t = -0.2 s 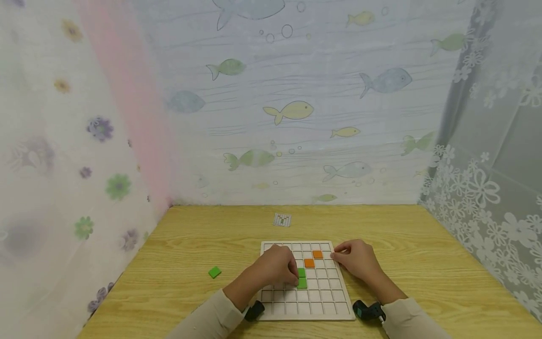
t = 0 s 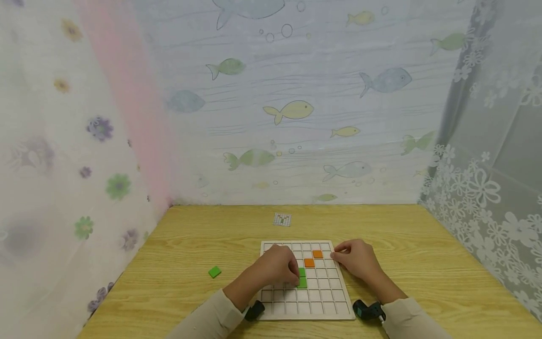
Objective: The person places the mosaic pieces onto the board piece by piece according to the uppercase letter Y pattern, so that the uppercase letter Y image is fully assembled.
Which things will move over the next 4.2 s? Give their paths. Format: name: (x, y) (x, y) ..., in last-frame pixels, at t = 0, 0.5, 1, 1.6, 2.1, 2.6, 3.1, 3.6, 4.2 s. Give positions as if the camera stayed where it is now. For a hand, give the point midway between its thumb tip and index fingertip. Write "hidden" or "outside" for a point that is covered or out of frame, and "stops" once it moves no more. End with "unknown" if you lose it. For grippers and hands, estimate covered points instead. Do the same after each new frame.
green square mosaic tile: (214, 272) (214, 272) (214, 272) (214, 272) (214, 272) (215, 271) (216, 271) (219, 271) (237, 266)
left hand: (295, 282) (295, 282) (292, 277) (252, 269) (221, 266) (213, 270) (214, 271) (217, 271) (236, 263)

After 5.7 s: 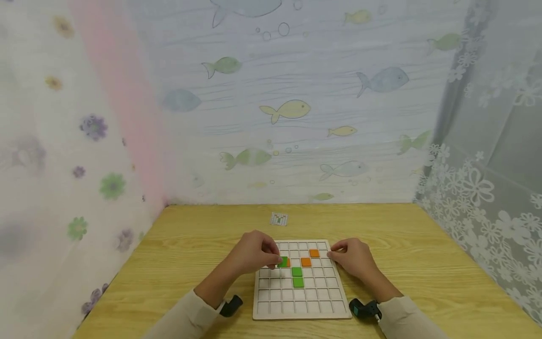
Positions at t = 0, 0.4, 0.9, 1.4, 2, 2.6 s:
green square mosaic tile: (282, 262) (291, 270) (296, 282) (299, 286) (299, 288) (299, 292)
left hand: (278, 259) (286, 267) (290, 279) (293, 282) (293, 283) (293, 288)

